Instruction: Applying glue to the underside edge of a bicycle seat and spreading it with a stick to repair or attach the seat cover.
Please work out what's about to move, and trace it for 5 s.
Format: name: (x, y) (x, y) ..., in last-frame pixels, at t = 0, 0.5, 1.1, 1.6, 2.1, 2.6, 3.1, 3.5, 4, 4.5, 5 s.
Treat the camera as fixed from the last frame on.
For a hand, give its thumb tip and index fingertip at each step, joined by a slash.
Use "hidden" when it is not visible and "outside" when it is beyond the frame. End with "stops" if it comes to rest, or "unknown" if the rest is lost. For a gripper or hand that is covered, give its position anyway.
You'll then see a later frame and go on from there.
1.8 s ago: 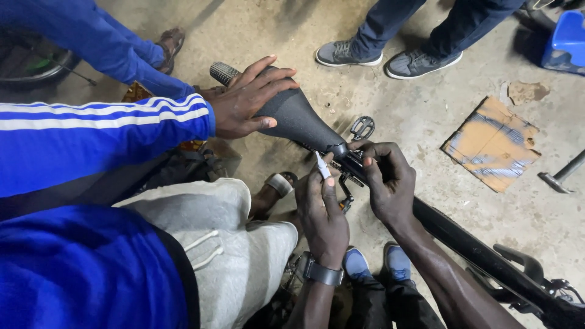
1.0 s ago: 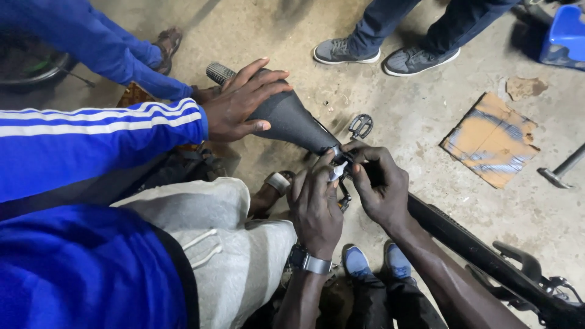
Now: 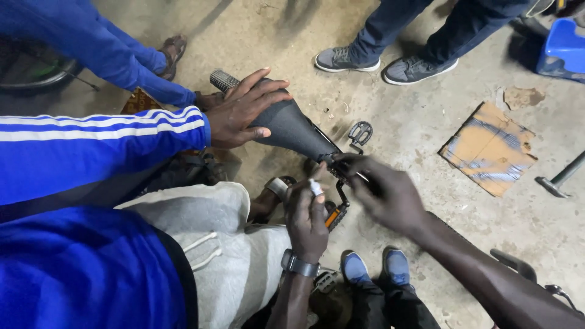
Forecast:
small glue tube with white nozzle: (316, 188) (327, 186) (322, 182) (330, 184) (325, 182) (315, 193) (323, 188) (333, 187) (335, 183) (331, 185) (314, 206)
left hand: (323, 191)/(327, 187) (328, 188)/(331, 180) (330, 183)/(328, 171) (330, 186)/(334, 176) (325, 184)/(330, 167) (323, 195)/(332, 185) (324, 190)/(326, 166) (332, 189)/(339, 179) (334, 185)/(339, 176) (336, 185)/(339, 178) (317, 207)/(326, 198)
right hand: (352, 181)/(351, 175) (355, 173)/(353, 168) (349, 172)/(349, 165) (346, 180)/(341, 178) (342, 187)/(342, 178) (356, 175)/(350, 174) (349, 184)/(343, 177) (376, 162)/(372, 159) (358, 166)/(359, 164) (353, 169)/(351, 168) (366, 160)/(366, 155)

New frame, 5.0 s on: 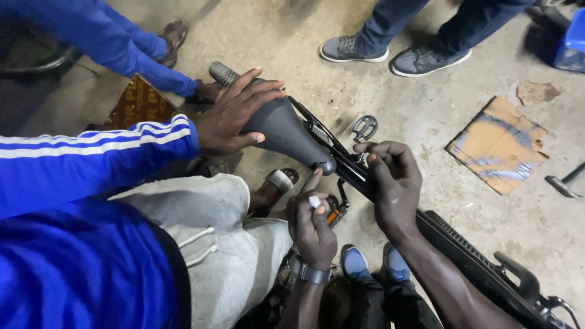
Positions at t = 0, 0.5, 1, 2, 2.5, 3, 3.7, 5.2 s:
small glue tube with white nozzle: (315, 203) (307, 210) (305, 209) (288, 235) (299, 212) (304, 211) (308, 208) (326, 210)
left hand: (318, 204)/(328, 194) (309, 211)/(319, 203) (304, 212)/(312, 193) (297, 225)/(311, 216) (302, 219)/(314, 211) (306, 218)/(317, 209) (311, 215)/(325, 208) (328, 218)/(339, 209)
right hand: (372, 155)/(373, 150) (329, 178)/(325, 172) (323, 178)/(324, 176) (314, 182)/(321, 176) (324, 184)/(325, 178) (329, 178)/(326, 177) (342, 185)/(331, 172) (373, 184)/(363, 173)

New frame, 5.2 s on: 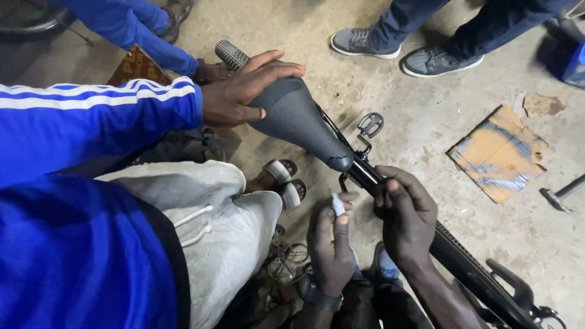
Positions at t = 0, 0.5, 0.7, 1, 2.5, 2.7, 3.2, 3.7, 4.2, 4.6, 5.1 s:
small glue tube with white nozzle: (339, 207) (376, 183) (382, 181) (387, 165) (365, 162) (366, 161) (365, 161) (370, 160) (369, 162) (370, 163) (379, 169)
left hand: (341, 216)/(352, 207) (385, 201)/(379, 186) (386, 197)/(380, 183) (337, 171)/(315, 165) (353, 162)/(336, 155) (352, 163)/(335, 156) (353, 161)/(339, 156) (349, 163)/(335, 157) (353, 164)/(339, 159) (359, 162)/(341, 156) (333, 179)/(338, 166)
right hand: (391, 183)/(380, 171) (386, 186)/(382, 178) (385, 186)/(382, 180) (402, 167)/(397, 158) (377, 160)/(369, 162) (377, 160)/(370, 162) (378, 159)/(371, 162) (383, 156)/(376, 158) (381, 159)/(375, 162) (382, 162)/(375, 163) (389, 172)/(382, 177)

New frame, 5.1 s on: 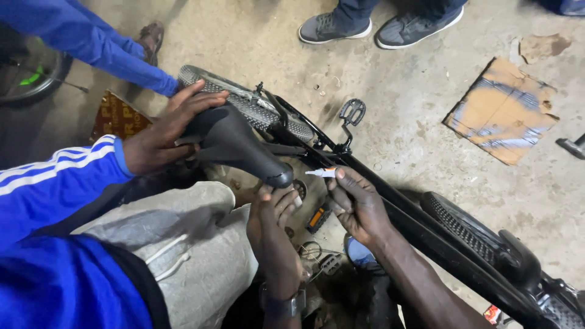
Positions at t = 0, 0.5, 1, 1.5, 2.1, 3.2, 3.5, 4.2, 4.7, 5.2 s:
small glue tube with white nozzle: (327, 173) (310, 200) (299, 206) (301, 224) (297, 250) (286, 269) (308, 229) (313, 175) (310, 179) (309, 174)
small orange glue cap: hidden hidden hidden hidden (312, 216) (317, 238) (331, 209) (336, 170) (336, 179) (332, 167)
left hand: (268, 198)/(280, 180) (313, 211)/(303, 199) (304, 215)/(294, 207) (303, 240)/(296, 221) (297, 266)/(290, 251) (290, 273)/(275, 268) (315, 247)/(274, 235) (258, 196)/(261, 182) (262, 187)/(266, 182) (260, 191)/(263, 186)
right hand: (339, 174)/(332, 181) (321, 204)/(312, 201) (323, 195)/(316, 187) (342, 201)/(335, 186) (317, 216)/(306, 207) (314, 241)/(313, 238) (308, 240)/(301, 224) (299, 183)/(304, 173) (290, 180)/(294, 176) (286, 182)/(291, 182)

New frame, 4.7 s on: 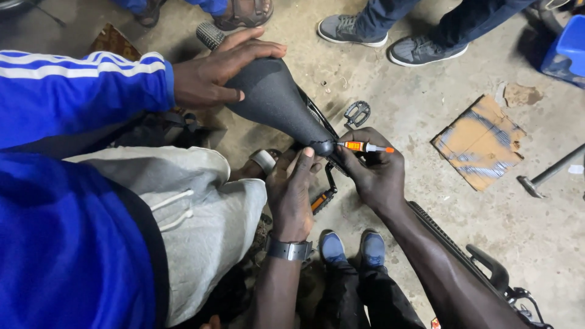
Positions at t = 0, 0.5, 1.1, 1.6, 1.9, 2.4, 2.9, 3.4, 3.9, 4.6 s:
small orange glue cap: (389, 150) (387, 138) (390, 138) (388, 142) (388, 145) (388, 142) (385, 130) (388, 132) (383, 129) (381, 129)
right hand: (340, 144)/(344, 141) (333, 146)/(338, 147) (338, 142)/(342, 139) (335, 143)/(340, 140) (334, 146)/(338, 143) (334, 146)/(337, 142) (333, 147)/(335, 147) (335, 147)/(337, 146) (334, 148)/(337, 147) (333, 148)/(337, 154)

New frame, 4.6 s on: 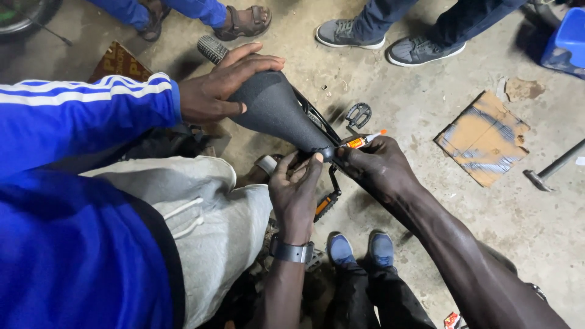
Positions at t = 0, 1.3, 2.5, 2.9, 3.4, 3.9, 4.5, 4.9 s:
small glue tube with white nozzle: (359, 142) (357, 143) (359, 143) (354, 143) (374, 159) (383, 210) (356, 200) (373, 203)
small orange glue cap: (383, 133) (379, 133) (383, 133) (376, 132) (400, 156) (413, 222) (386, 198) (388, 202)
left hand: (323, 154)/(305, 149) (320, 147)/(305, 146) (322, 145)/(309, 143) (339, 155)/(312, 146) (307, 164)/(310, 158) (358, 193)/(364, 188) (337, 202)/(328, 192) (352, 201)/(359, 184)
right hand: (337, 153)/(342, 159) (334, 161)/(338, 165) (335, 157)/(341, 163) (334, 157)/(336, 160) (350, 165)/(351, 163) (378, 218)/(370, 197) (374, 211)/(364, 174) (364, 214)/(359, 196)

